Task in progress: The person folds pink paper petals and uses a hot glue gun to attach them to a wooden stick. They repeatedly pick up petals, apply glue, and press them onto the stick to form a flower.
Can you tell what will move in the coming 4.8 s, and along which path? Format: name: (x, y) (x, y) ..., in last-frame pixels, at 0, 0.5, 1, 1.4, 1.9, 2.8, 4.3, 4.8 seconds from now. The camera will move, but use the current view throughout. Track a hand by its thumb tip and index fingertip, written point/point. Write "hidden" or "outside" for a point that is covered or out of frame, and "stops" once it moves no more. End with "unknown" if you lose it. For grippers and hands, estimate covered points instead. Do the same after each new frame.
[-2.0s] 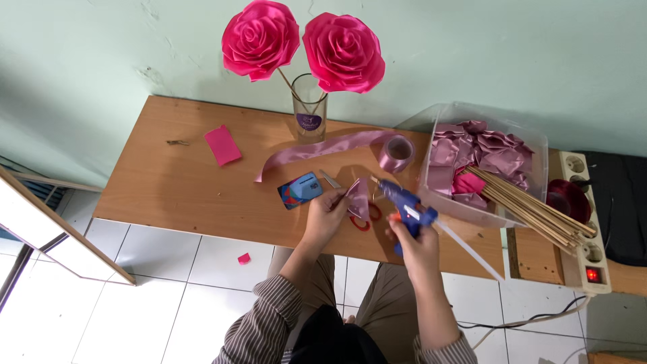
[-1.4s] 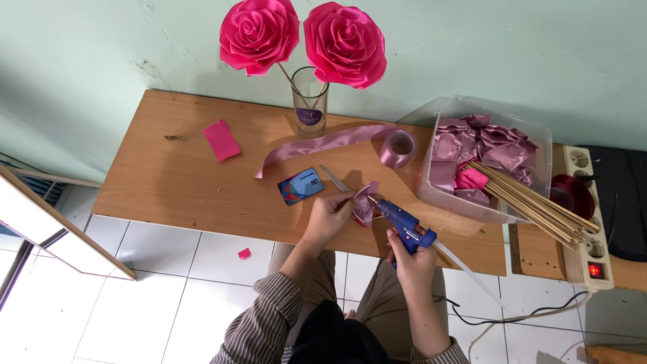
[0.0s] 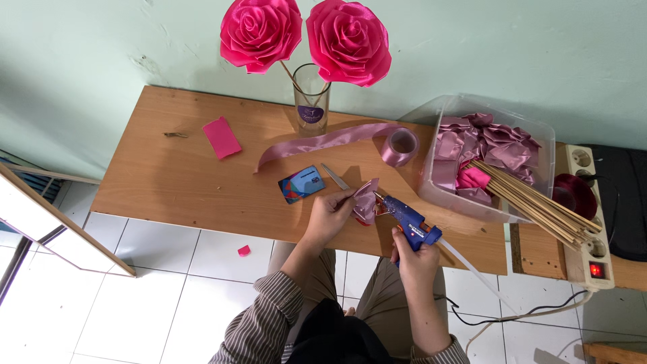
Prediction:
blue hot glue gun: (408, 220) (408, 220) (408, 222) (403, 224) (401, 225) (405, 222) (394, 186) (407, 190)
mauve satin ribbon petal: (365, 201) (365, 201) (362, 196) (360, 193) (361, 193) (357, 191) (351, 186) (389, 225)
left hand: (352, 199)/(360, 192) (353, 198)/(362, 190) (352, 194)/(359, 184) (352, 192)/(357, 182) (352, 193)/(358, 183) (347, 191)/(352, 180) (338, 186)/(343, 179) (375, 227)/(380, 206)
right hand: (395, 230)/(393, 247) (395, 229)/(393, 247) (394, 231)/(393, 249) (388, 236)/(391, 252) (389, 237)/(391, 252) (391, 234)/(393, 253) (388, 223)/(414, 215) (400, 262)/(427, 225)

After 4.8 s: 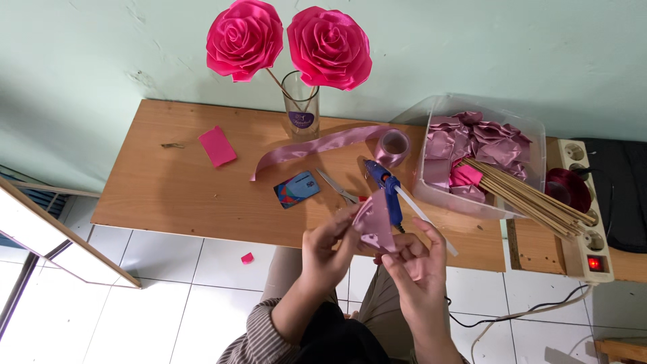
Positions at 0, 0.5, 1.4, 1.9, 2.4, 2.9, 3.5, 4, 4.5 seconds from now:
mauve satin ribbon petal: (375, 222) (392, 227) (395, 241) (399, 249) (398, 242) (393, 235) (396, 232) (393, 225) (392, 292)
left hand: (360, 224)/(365, 204) (371, 262)/(360, 222) (391, 276)/(387, 272) (401, 287)/(389, 277) (394, 271)/(384, 265) (387, 256)/(334, 248) (387, 251)/(339, 248) (381, 244)/(343, 235) (371, 275)/(365, 242)
right hand: (387, 258)/(413, 222) (399, 255)/(431, 224) (410, 285)/(430, 269) (411, 276)/(421, 273) (405, 266)/(425, 265) (397, 265)/(431, 248) (401, 258)/(434, 234) (403, 262)/(434, 228) (489, 303)/(395, 282)

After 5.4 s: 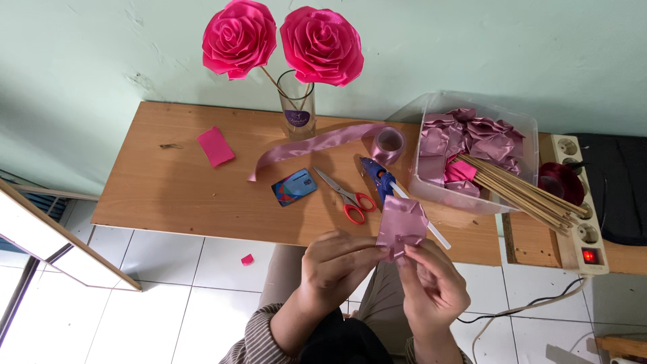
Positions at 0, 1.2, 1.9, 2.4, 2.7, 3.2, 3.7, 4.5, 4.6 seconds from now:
mauve satin ribbon petal: (402, 226) (402, 233) (400, 238) (428, 237) (559, 147) hidden hidden hidden hidden
mauve satin ribbon petal: (432, 169) (432, 169) (432, 169) (432, 169) (432, 169) (432, 169) (430, 165) (385, 275) (374, 275)
left hand: (382, 256)/(386, 253) (385, 257)/(378, 248) (383, 243)/(343, 228) (388, 248)/(354, 195) (339, 197)/(333, 185) (335, 199)/(331, 189) (334, 198)/(330, 189) (368, 267)/(392, 251) (379, 272)/(391, 256)
right hand: (402, 258)/(413, 249) (397, 254)/(407, 254) (397, 250)/(421, 259) (425, 250)/(451, 255) (562, 153)/(580, 150) (500, 119)/(514, 101) (433, 179)/(432, 164) (394, 283)/(386, 260) (382, 280)/(369, 260)

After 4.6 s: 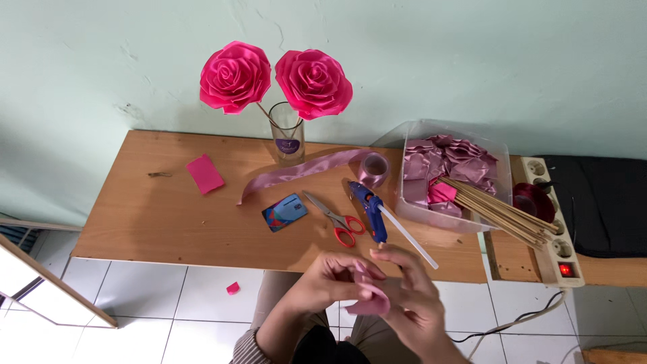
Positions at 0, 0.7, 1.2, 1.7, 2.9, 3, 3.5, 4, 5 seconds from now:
blue hot glue gun: (370, 206) (368, 204) (389, 217) (387, 231) (387, 235) (385, 238) (376, 243) (372, 242) (357, 200)
mauve satin ribbon petal: (369, 298) (336, 220) (335, 222) (335, 228) (326, 218) (324, 216) (324, 215) stops
left hand: (372, 296)/(383, 279) (332, 217)/(325, 210) (321, 221)/(326, 217) (324, 227)/(329, 223) (316, 216)/(318, 215) (313, 214)/(315, 213) (312, 213)/(312, 212) stops
right hand: (377, 304)/(363, 284) (357, 218)/(374, 200) (379, 233)/(384, 232) (382, 238)/(386, 244) (385, 245)/(389, 251) (382, 248)/(387, 255) (374, 246)/(380, 254) (370, 243)/(377, 251) (353, 209)/(363, 209)

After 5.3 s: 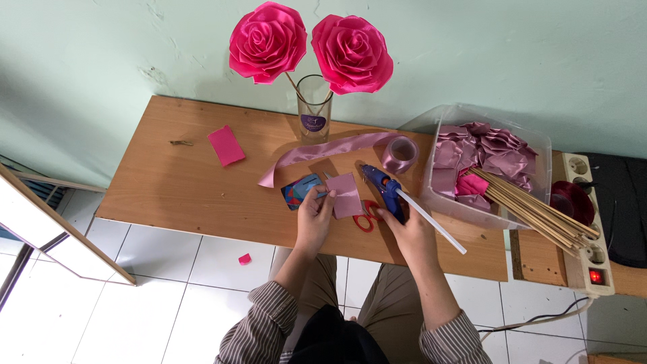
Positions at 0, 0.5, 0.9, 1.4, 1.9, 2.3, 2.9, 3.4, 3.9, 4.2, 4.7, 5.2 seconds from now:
mauve satin ribbon petal: (345, 195) (363, 211) (396, 247) (417, 239) (428, 235) (427, 235) (425, 233) (423, 227) (433, 229) (405, 256) (394, 258) (396, 268)
left hand: (333, 193)/(335, 192) (352, 203)/(353, 203) (385, 231)/(386, 233) (397, 266)/(373, 244) (410, 272)/(415, 250) (417, 269)/(417, 249) (410, 265)/(411, 245) (409, 260)/(410, 243) (408, 260)/(415, 243) (396, 253)/(397, 227) (391, 245)/(395, 243) (395, 242)/(396, 264)
right hand: (378, 212)/(398, 199) (405, 255)/(403, 249) (414, 273)/(421, 264) (425, 272)/(427, 264) (426, 261)/(432, 257) (422, 257)/(430, 253) (418, 253)/(428, 249) (428, 256)/(439, 238) (415, 253)/(413, 247) (396, 267)/(395, 253) (417, 271)/(416, 261) (422, 262)/(422, 258)

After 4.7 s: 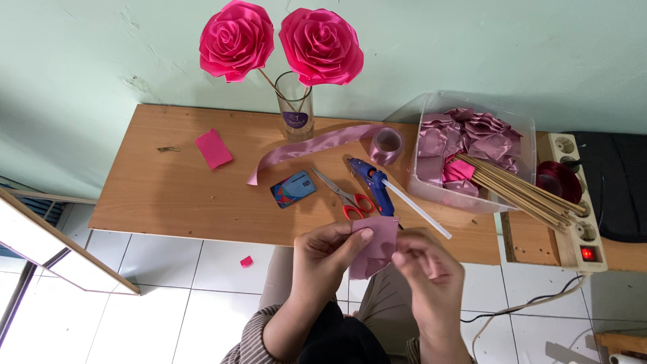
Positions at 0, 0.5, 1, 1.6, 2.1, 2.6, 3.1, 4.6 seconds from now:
blue hot glue gun: (373, 183) (373, 183) (373, 183) (373, 183) (373, 183) (373, 183) (375, 185) (442, 258)
mauve satin ribbon petal: (372, 246) (373, 255) (373, 257) (382, 265) (400, 306) (382, 249) (340, 221) (379, 241)
left hand: (368, 233)/(372, 231) (371, 230)/(373, 252) (373, 228)/(377, 251) (389, 238)/(398, 231) (419, 293)/(429, 284) (389, 268)/(380, 253) (343, 224)/(329, 222) (362, 242)/(368, 226)
right hand: (394, 257)/(394, 248) (399, 248)/(397, 243) (398, 249)/(389, 244) (420, 266)/(416, 251) (413, 294)/(416, 294) (400, 266)/(398, 269) (370, 218)/(396, 188) (425, 271)/(443, 299)

